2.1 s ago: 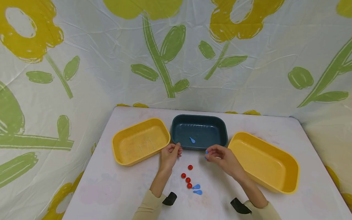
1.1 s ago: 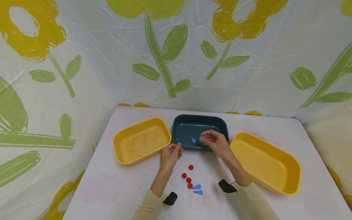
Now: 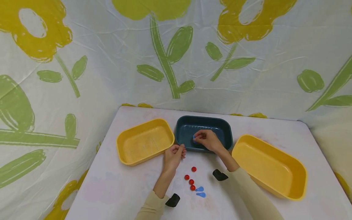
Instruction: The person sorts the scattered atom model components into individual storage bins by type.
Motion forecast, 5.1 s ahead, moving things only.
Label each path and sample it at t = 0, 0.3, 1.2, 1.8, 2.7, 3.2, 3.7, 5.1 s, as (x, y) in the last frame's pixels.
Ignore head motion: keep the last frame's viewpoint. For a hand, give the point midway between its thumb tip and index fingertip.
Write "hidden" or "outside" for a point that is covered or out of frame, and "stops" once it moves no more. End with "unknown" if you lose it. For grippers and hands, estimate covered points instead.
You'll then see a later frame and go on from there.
right hand: (201, 138) (199, 141) (201, 142) (208, 141) (213, 149) (214, 156) (212, 164) (204, 189)

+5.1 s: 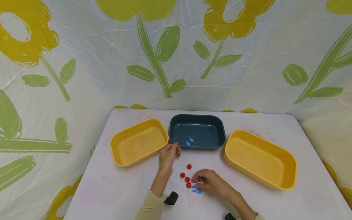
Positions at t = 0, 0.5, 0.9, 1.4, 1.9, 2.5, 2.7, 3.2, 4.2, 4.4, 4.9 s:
blue teardrop-shaped model piece: (195, 186) (195, 184) (196, 181) (197, 172) (198, 164) (198, 152) (198, 148) (199, 141) (196, 135) stops
right hand: (199, 185) (200, 186) (202, 183) (203, 173) (203, 166) (203, 154) (203, 150) (203, 141) (201, 134) stops

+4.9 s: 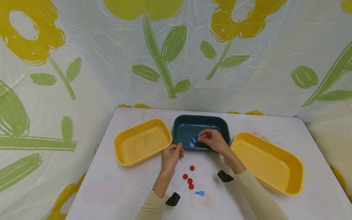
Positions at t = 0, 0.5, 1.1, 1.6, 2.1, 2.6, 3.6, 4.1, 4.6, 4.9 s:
right hand: (205, 137) (205, 141) (206, 142) (209, 139) (213, 138) (213, 143) (210, 158) (207, 167) (203, 176) (202, 181)

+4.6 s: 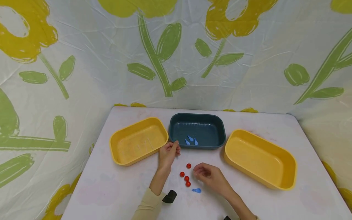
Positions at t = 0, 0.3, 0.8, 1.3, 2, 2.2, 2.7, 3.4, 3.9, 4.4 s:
blue teardrop-shaped model piece: (197, 190) (197, 190) (197, 190) (197, 191) (194, 190) (195, 188) (196, 179) (197, 167) (197, 158) (197, 149)
right hand: (199, 174) (198, 179) (198, 187) (199, 192) (199, 192) (200, 190) (202, 180) (202, 169) (202, 160) (202, 151)

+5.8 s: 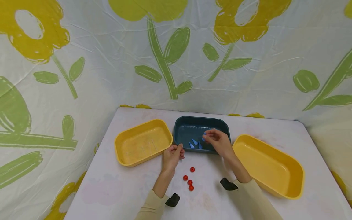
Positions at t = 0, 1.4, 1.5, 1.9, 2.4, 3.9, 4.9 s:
right hand: (210, 135) (208, 136) (207, 137) (207, 136) (210, 136) (221, 144) (225, 157)

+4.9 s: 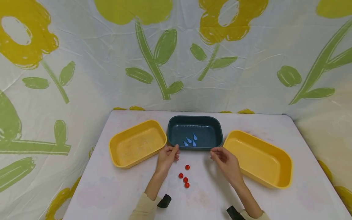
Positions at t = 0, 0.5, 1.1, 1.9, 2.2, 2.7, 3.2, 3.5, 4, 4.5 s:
red atom model ball: (181, 176) (181, 176) (181, 176) (181, 176) (181, 176) (182, 175) (183, 170) (187, 165) (197, 160) (205, 153)
left hand: (183, 147) (184, 157) (185, 168) (187, 173) (189, 174) (190, 176) (191, 170) (195, 166) (204, 160) (213, 153)
right hand: (217, 152) (223, 162) (236, 170) (251, 175) (253, 173) (255, 172) stops

